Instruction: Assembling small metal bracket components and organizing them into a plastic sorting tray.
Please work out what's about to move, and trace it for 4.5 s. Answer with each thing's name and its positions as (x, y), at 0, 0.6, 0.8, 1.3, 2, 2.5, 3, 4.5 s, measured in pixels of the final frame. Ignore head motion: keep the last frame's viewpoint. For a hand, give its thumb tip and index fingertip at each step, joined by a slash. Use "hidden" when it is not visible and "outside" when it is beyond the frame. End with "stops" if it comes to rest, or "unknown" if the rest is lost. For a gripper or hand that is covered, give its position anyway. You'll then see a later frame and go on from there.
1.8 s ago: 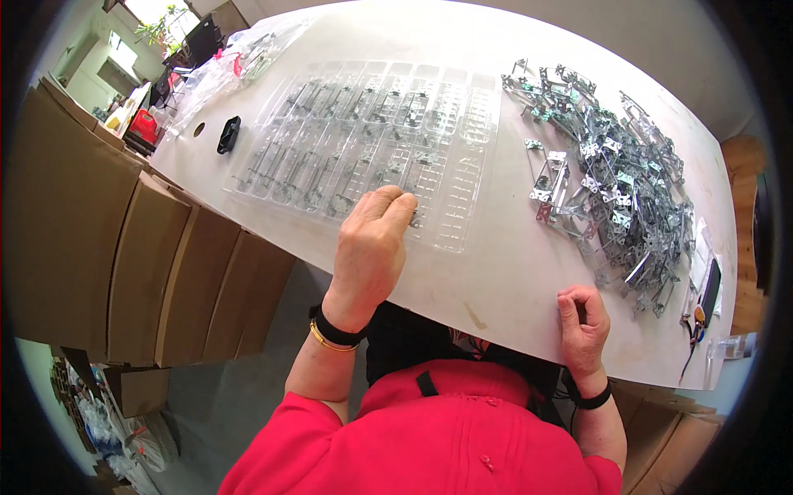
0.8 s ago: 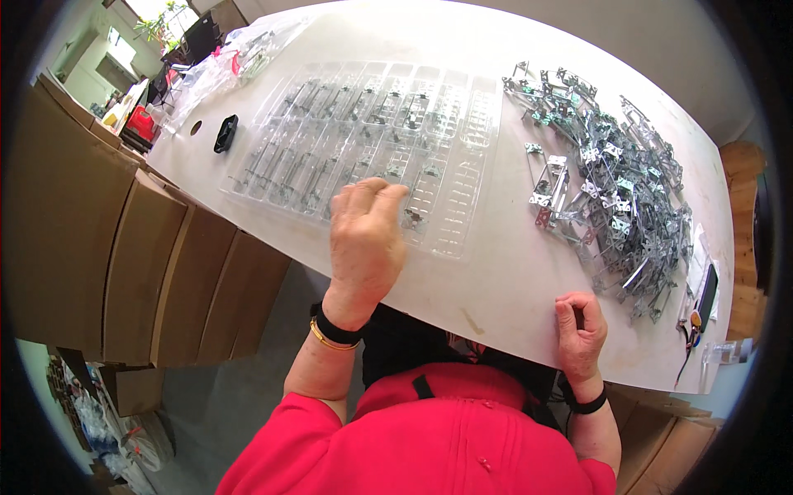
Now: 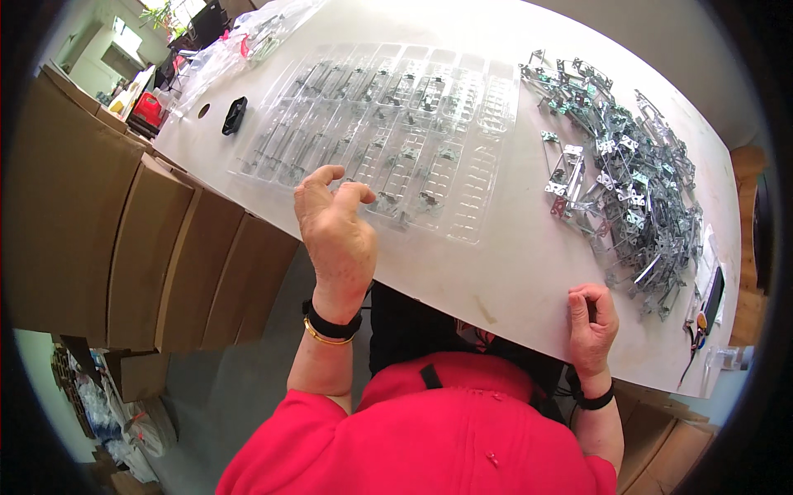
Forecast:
left hand: (341, 208)/(364, 190) (360, 209)/(387, 184) (367, 208)/(394, 181) (409, 178)/(426, 160) (427, 185)/(427, 178) (397, 208)/(399, 191) (459, 291)/(443, 301) (461, 305)/(434, 324)
right hand: (572, 295)/(577, 297) (574, 295)/(577, 298) (577, 293)/(579, 295) (582, 285)/(584, 288) (579, 287)/(581, 291) (578, 295)/(581, 297) (587, 320)/(591, 315) (585, 337)/(589, 337)

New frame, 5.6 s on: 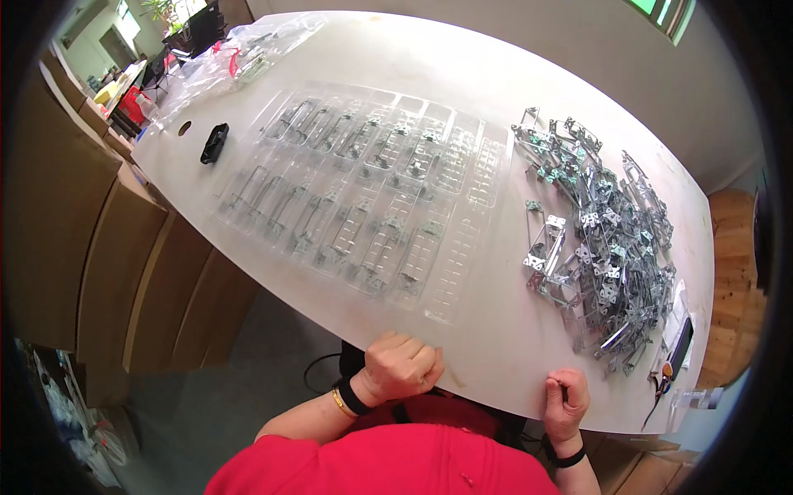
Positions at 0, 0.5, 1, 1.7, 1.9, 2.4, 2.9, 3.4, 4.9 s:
metal bracket with two rails and end plates: (551, 297) (551, 297) (551, 297) (551, 297) (551, 297) (548, 306) (544, 314) (540, 324) (519, 338)
left hand: (436, 349)/(414, 369) (443, 342)/(421, 362) (518, 369)/(499, 373) (534, 291)/(546, 278) (530, 291)/(544, 281) (540, 306)/(552, 298) (553, 305)/(565, 299) (523, 319)/(535, 315) (501, 356)/(526, 316)

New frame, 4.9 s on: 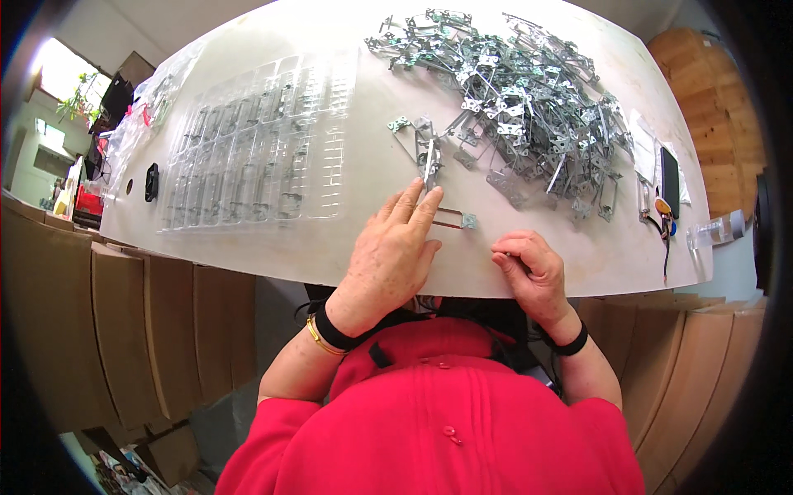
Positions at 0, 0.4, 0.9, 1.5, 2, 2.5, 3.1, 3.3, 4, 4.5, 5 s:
small metal pin: (507, 255) (518, 255) hidden hidden hidden hidden (446, 259) (421, 248) (374, 242) (368, 244) (365, 248)
left hand: (433, 242)/(436, 190) (427, 243)/(419, 199) (332, 237)/(323, 229) (305, 223)/(307, 207) (299, 227)/(293, 208) (242, 238)/(229, 221) (254, 224)/(239, 200) (253, 222)/(246, 204) (250, 219)/(245, 206) stops
right hand: (496, 258)/(498, 249) (502, 256)/(504, 249) (513, 246)/(513, 241) (515, 243)/(518, 241) (518, 244)/(521, 242) (523, 242)/(523, 238) (443, 266)/(440, 256) (417, 259)/(410, 250) (370, 250)/(370, 245) (364, 253)/(361, 248) (361, 260)/(357, 252)

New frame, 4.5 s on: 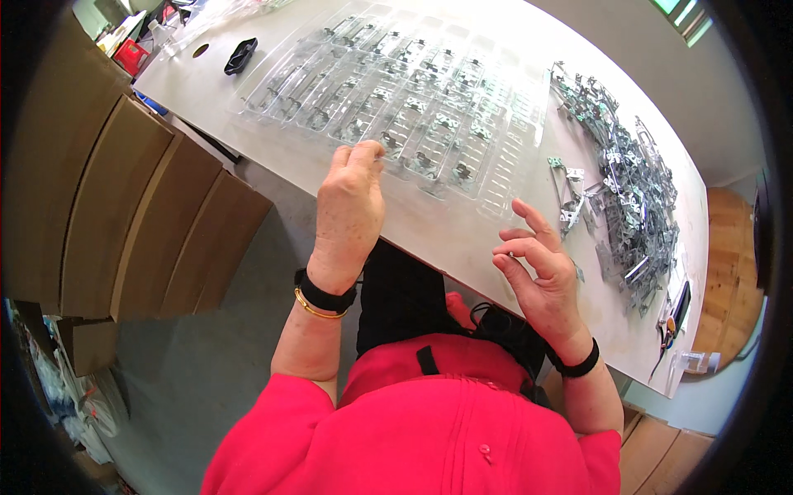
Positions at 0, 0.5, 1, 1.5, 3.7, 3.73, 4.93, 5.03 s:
small metal pin: (508, 255) (504, 257) (500, 261) (504, 257) (495, 263) (495, 263) (503, 278) (504, 280)
left hand: (376, 162)/(380, 147) (375, 161)/(377, 147) (371, 160)/(374, 149) (371, 165)/(376, 152) (369, 164)/(373, 151) (368, 163)/(372, 151) (369, 180)/(372, 150) (365, 180)/(370, 151)
right hand: (498, 260)/(501, 255) (492, 265)/(496, 257) (490, 269)/(496, 260) (493, 266)/(499, 257) (487, 270)/(491, 261) (487, 270)/(491, 261) (493, 286)/(499, 276) (495, 287)/(501, 275)

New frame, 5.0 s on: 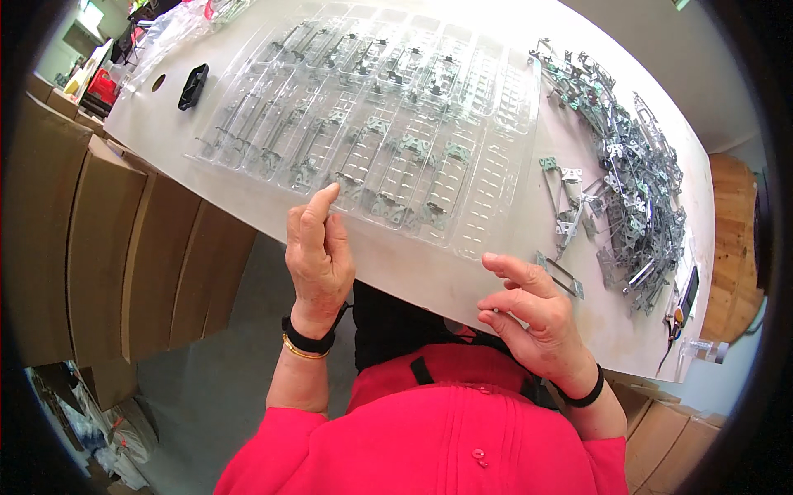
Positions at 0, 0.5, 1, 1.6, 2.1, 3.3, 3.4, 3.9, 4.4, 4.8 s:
metal bracket with two rails and end plates: (559, 275) (559, 275) (559, 275) (559, 275) (559, 275) (561, 277) (557, 274) (537, 294) (540, 302) (539, 305)
small metal pin: (493, 311) (499, 315) (497, 315) (542, 336) (574, 340) (565, 339) (564, 339) (581, 330) (576, 323) (581, 307)
left hand: (334, 213)/(333, 184) (325, 222)/(331, 191) (324, 217)/(330, 186) (338, 207)/(301, 179) (373, 230)/(336, 196) (531, 297)/(551, 268) (528, 289)/(547, 260) (519, 303)/(525, 292) (522, 312)/(532, 297) (517, 317)/(541, 288)
right hand: (485, 318)/(490, 307) (487, 322)/(492, 307) (487, 323)/(490, 310) (528, 341)/(532, 333) (565, 344)/(568, 338) (557, 345)/(558, 340) (555, 345)/(557, 339) (571, 336)/(574, 325) (569, 328)/(572, 317) (578, 312)/(586, 301)

